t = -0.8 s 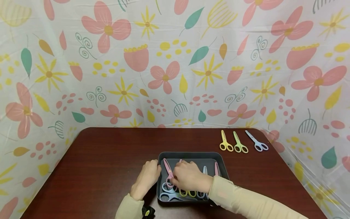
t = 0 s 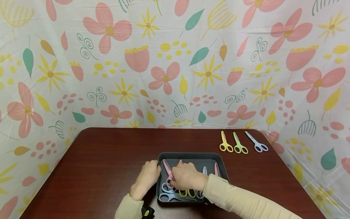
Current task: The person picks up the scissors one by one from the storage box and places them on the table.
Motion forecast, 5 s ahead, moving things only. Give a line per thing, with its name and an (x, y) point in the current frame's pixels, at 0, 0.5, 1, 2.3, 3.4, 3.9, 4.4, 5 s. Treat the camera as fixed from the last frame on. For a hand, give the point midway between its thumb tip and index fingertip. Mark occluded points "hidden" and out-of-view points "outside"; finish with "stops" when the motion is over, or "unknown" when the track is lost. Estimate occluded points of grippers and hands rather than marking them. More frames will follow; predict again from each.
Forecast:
pink scissors: (170, 173) (170, 175) (175, 173) (192, 140) (210, 136) (209, 138) stops
right hand: (180, 182) (182, 184) (188, 180) (203, 148) (217, 141) (215, 142) stops

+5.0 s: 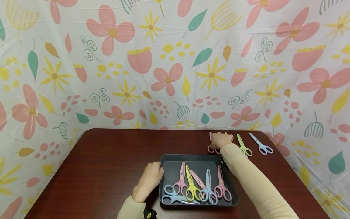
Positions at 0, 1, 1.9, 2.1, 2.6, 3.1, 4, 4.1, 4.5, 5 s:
pink scissors: (221, 184) (221, 184) (221, 184) (221, 184) (221, 184) (222, 180) (216, 187) (215, 187) (216, 188) (215, 179)
right hand: (219, 146) (213, 144) (212, 159) (215, 163) (224, 182) (226, 192) (226, 191) (226, 192) (228, 190) (225, 177)

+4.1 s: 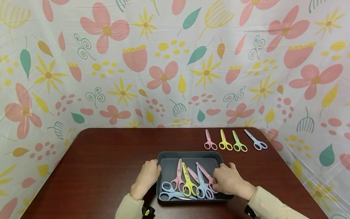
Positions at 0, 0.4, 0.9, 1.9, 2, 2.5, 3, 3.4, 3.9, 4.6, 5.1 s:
pink scissors: (209, 177) (210, 176) (208, 165) (200, 137) (199, 137) (197, 137) (195, 137) (195, 138) (194, 140) stops
right hand: (222, 187) (224, 185) (221, 173) (209, 144) (208, 143) (204, 141) (203, 142) (202, 143) (202, 143) (199, 143) (203, 140)

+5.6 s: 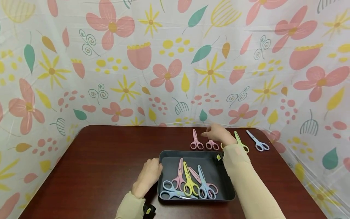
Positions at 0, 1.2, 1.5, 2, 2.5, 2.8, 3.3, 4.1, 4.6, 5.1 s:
left hand: (166, 166) (167, 165) (167, 165) (168, 163) (168, 159) (172, 160) (178, 178) (174, 192) stops
right hand: (209, 137) (231, 158) (229, 164) (232, 169) (231, 168) (231, 164) (230, 167) stops

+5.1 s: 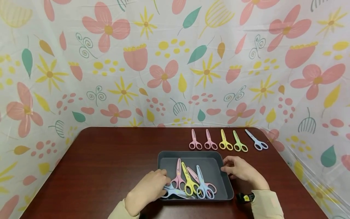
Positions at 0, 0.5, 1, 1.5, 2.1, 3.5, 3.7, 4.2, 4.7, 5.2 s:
light blue scissors: (174, 191) (170, 186) (165, 171) (165, 152) (173, 135) (179, 135) (181, 136) stops
left hand: (172, 190) (166, 184) (162, 174) (166, 157) (173, 143) (183, 145) (184, 146) (185, 146) (187, 144) (188, 140)

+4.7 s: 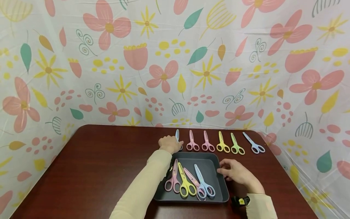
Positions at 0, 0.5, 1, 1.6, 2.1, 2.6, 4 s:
left hand: (184, 145) (185, 141) (188, 156) (181, 181) (180, 185) (179, 184) (175, 181)

